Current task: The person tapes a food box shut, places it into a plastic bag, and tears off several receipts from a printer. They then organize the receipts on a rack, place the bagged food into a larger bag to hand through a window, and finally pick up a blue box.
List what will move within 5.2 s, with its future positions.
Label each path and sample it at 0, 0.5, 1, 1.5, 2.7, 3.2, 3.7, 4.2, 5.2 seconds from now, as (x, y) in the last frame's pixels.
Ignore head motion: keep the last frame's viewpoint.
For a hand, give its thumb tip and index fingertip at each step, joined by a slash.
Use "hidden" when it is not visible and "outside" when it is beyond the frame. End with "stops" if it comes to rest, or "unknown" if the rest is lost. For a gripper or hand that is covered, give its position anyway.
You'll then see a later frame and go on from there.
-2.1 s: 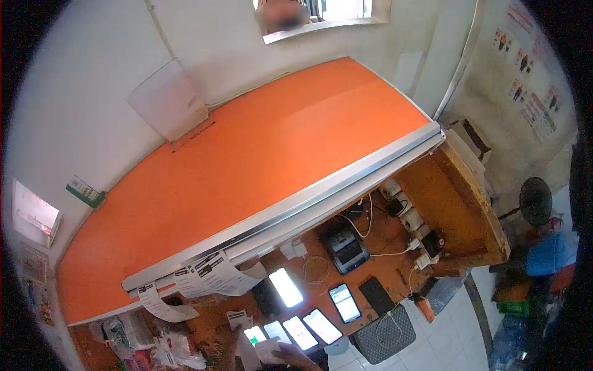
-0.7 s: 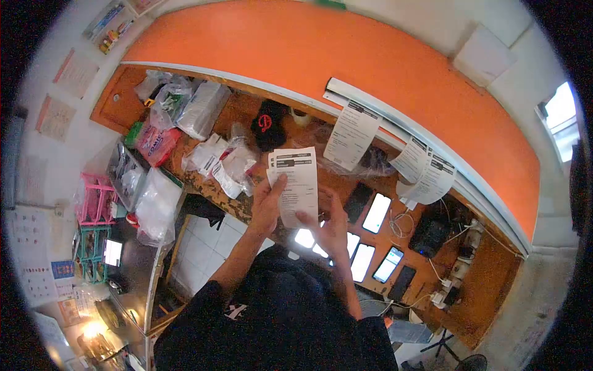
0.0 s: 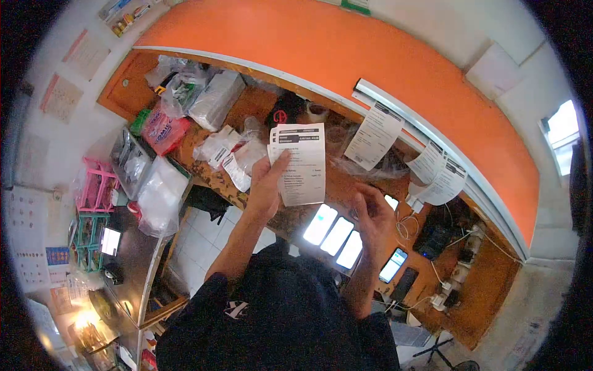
stack of printed receipts: (299, 164) (299, 164) (310, 173) (331, 198) (386, 217) (351, 182) (275, 171) (313, 201) (297, 210)
left hand: (285, 152)/(297, 150) (298, 164)/(301, 157) (315, 174)/(316, 166) (301, 178)/(312, 175) (398, 167)/(398, 150) (340, 119)/(350, 110) (236, 122)/(246, 106) (320, 170)/(328, 166) (305, 186)/(305, 185)
right hand: (354, 197)/(358, 190) (379, 184)/(380, 172) (373, 185)/(376, 173) (358, 234)/(368, 214) (386, 240)/(381, 233) (371, 250)/(369, 245) (376, 226)/(375, 223) (356, 236)/(361, 213) outside

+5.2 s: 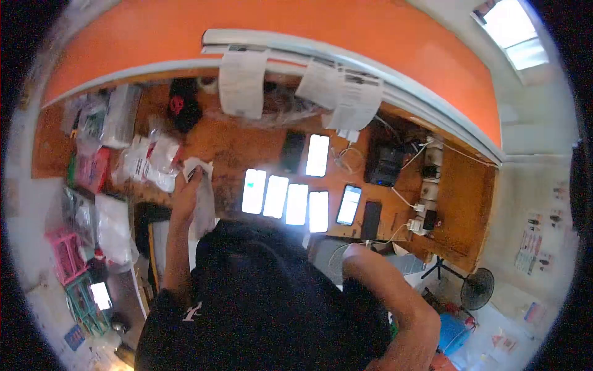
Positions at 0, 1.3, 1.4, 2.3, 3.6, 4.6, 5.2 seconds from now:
stack of printed receipts: (201, 193) (242, 210) (250, 211) (196, 232) (237, 178) (281, 163) (275, 167)
small white folded paper: (353, 129) (353, 129) (353, 129) (352, 123) (280, 171) (336, 155) (316, 145)
left hand: (197, 166)/(201, 164) (194, 154)/(204, 140) (205, 157)/(214, 142) (134, 207)/(136, 193) (258, 179)/(254, 179) (291, 116)/(291, 100) (277, 149)/(286, 140)
right hand: outside (261, 216)/(259, 213) (271, 220)/(268, 215) (357, 125)/(364, 121) (292, 173)/(299, 157) (341, 162)/(339, 162) (291, 177)/(295, 172)

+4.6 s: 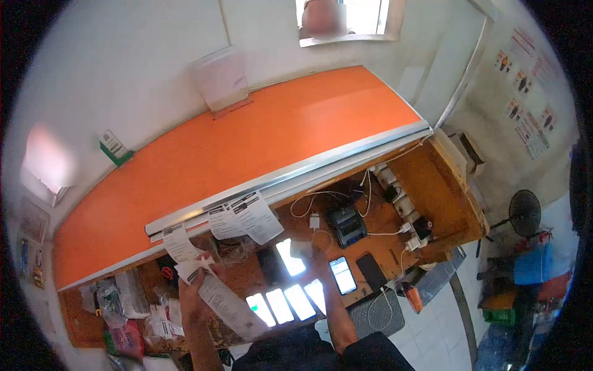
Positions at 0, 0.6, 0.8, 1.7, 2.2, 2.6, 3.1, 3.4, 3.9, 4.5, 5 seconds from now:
stack of printed receipts: (221, 297) (231, 296) (216, 299) (198, 310) (191, 312) (191, 312) (199, 308) (196, 308) (194, 312) (209, 310) (215, 309)
single printed receipt: hidden hidden hidden (210, 316) (225, 295) (224, 293) (226, 294) (217, 306) (233, 287) (229, 300) hidden
small white folded paper: (300, 249) (288, 244) stops
left hand: (206, 269)/(206, 255) (220, 287)/(226, 277) (213, 297)/(216, 289) (193, 310)/(194, 301) (183, 307)/(189, 296) (182, 307)/(189, 298) (191, 305)/(196, 298) (199, 305)/(204, 299) (187, 305)/(194, 295) (193, 305)/(203, 297) (209, 319)/(211, 309)
right hand: (302, 253)/(304, 253) (247, 297)/(249, 292) (231, 302)/(234, 297) (218, 312)/(222, 307) (230, 293)/(234, 290) (231, 294)/(234, 290) (232, 295)/(237, 292) (223, 308)/(225, 303) (239, 291)/(239, 282) (232, 303)/(232, 294) (233, 319)/(234, 312)

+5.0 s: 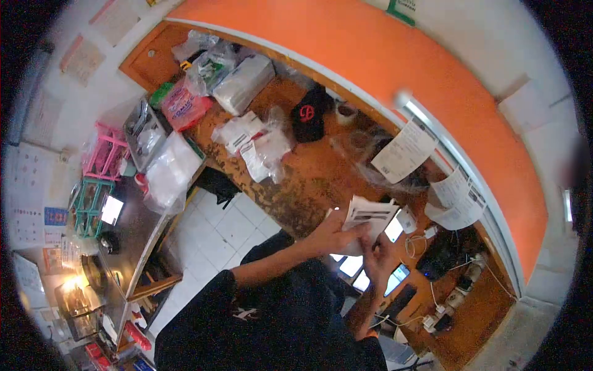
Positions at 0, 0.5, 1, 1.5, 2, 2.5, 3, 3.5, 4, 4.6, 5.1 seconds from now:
stack of printed receipts: (368, 218) (338, 223) (373, 247) (381, 256) (379, 243) (393, 253) (400, 260) (404, 240) (412, 246) (417, 240) (364, 217)
left hand: (370, 227)/(375, 219) (329, 164)/(338, 161) (388, 204)/(390, 196) (405, 204)/(406, 195) (401, 205)/(400, 198) (414, 220)/(417, 211) (417, 229)/(419, 217) (428, 224)/(432, 215) (419, 235)/(421, 228) (422, 223)/(422, 221) (368, 215)/(369, 214)
right hand: (361, 237)/(367, 233) (359, 258)/(360, 253) unknown

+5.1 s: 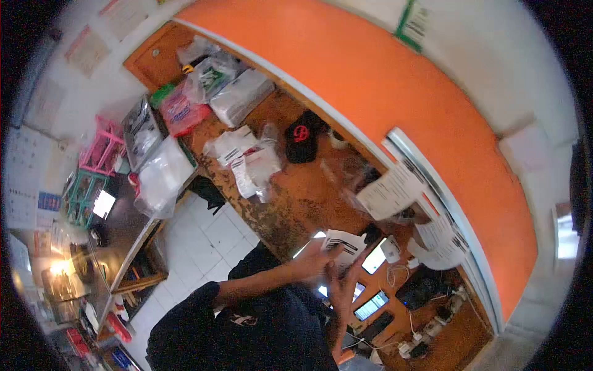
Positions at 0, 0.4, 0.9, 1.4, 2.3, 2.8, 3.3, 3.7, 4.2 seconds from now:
stack of printed receipts: (341, 252) (243, 210) (204, 192) (196, 204) (201, 174) (191, 121) outside (137, 39) (179, 118)
clear plastic bag with food box and drink: (233, 146) (233, 146) (230, 142) (232, 143) (227, 148) (226, 142) (171, 60) (233, 24) outside
left hand: (344, 252)/(347, 250) (244, 191)/(252, 195) (200, 176)/(208, 179) (188, 179)/(190, 179) (211, 163)/(208, 157) (202, 135)/(206, 118) (154, 4)/outside outside (189, 85)/(189, 80)
right hand: (334, 263)/(363, 245) (267, 225)/(269, 213) (228, 143)/(225, 126) (232, 134)/(235, 130) (230, 138)/(225, 123) (235, 110)/(236, 88) (161, 16)/outside outside outside

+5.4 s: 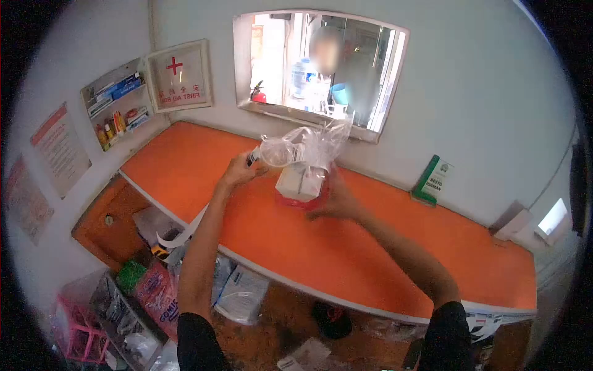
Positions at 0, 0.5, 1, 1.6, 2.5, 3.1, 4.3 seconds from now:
stack of printed receipts: (196, 221) (207, 209) (233, 157) outside hidden hidden hidden
clear plastic bag with food box and drink: (300, 174) (291, 159) (295, 157) (299, 221) hidden hidden hidden
left hand: (267, 171)/(261, 157) (269, 158)/(267, 153) (251, 154)/(245, 145) (179, 349)/(183, 318) unknown
right hand: (306, 205)/(323, 161) (291, 186)/(314, 156) (293, 190)/(319, 154) outside/(286, 362) unknown

